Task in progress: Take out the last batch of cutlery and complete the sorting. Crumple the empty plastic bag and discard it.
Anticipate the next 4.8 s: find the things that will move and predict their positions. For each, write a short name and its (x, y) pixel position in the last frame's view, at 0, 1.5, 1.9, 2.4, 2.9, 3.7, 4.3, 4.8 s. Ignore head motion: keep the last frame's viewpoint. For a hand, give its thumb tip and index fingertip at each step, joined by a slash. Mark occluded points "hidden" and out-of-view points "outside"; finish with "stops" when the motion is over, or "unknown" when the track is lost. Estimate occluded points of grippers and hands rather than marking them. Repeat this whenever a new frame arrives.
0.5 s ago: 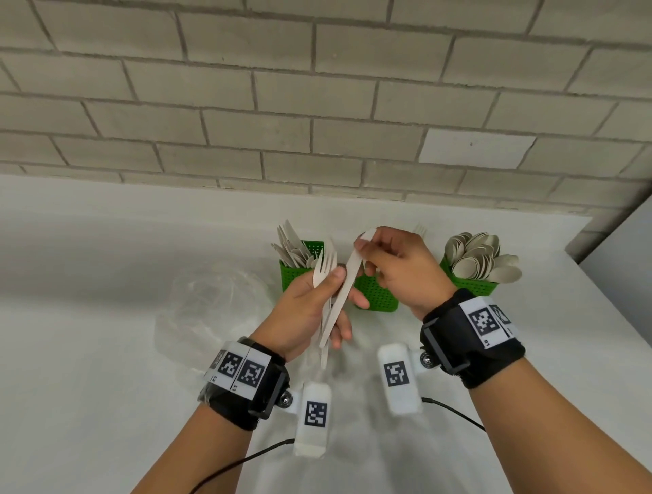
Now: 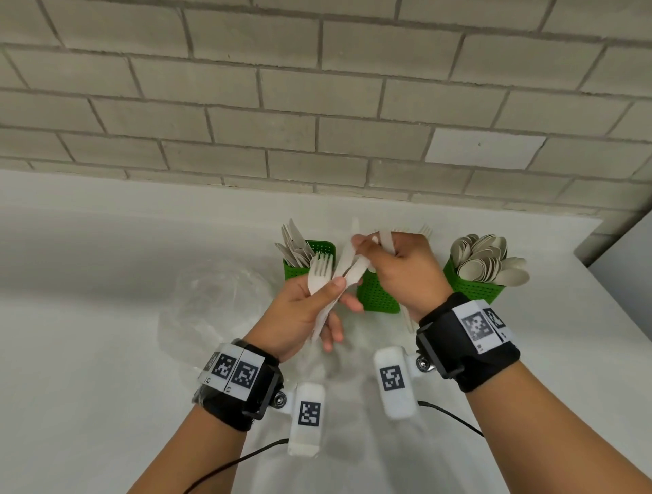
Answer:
white plastic fork: (319, 295) (290, 281) (416, 270) (449, 218) (417, 223) hidden hidden hidden
clear plastic bag: (216, 311) (216, 311) (216, 311) (216, 311) (216, 311) (216, 311) (289, 348) (385, 353)
left hand: (342, 277)/(359, 285) (277, 240)/(321, 265) (404, 250)/(426, 264) (424, 191)/(439, 179) (416, 202)/(419, 186) (346, 271)/(335, 261) (261, 324)/(278, 302) (352, 341)/(349, 340)
right hand: (357, 239)/(354, 259) (310, 219)/(301, 211) (450, 242)/(446, 235) (475, 204)/(466, 198) (429, 201)/(425, 207) (405, 240)/(391, 225) (308, 337)/(307, 329) (426, 257)/(459, 296)

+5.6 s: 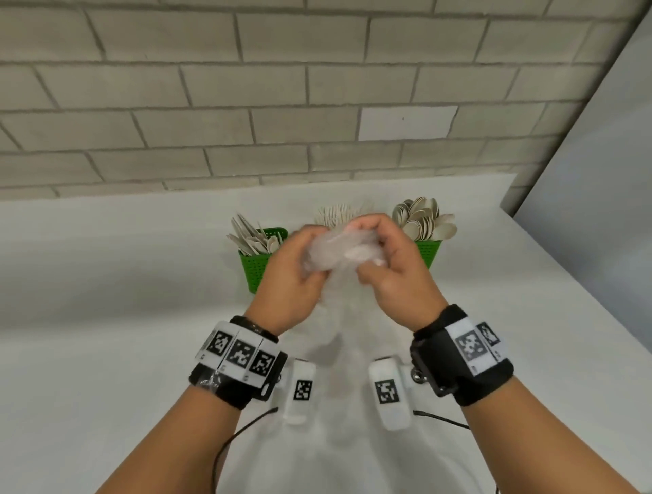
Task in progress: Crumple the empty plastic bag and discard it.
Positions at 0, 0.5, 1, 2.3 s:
clear plastic bag: (343, 252) (340, 279) (331, 253) (425, 318)
left hand: (325, 267)/(334, 234) (321, 249)/(351, 256) (316, 259)/(327, 247) (415, 286)/(444, 291)
right hand: (356, 269)/(343, 232) (347, 288)/(339, 266) (322, 307)/(308, 233) (406, 286)/(404, 307)

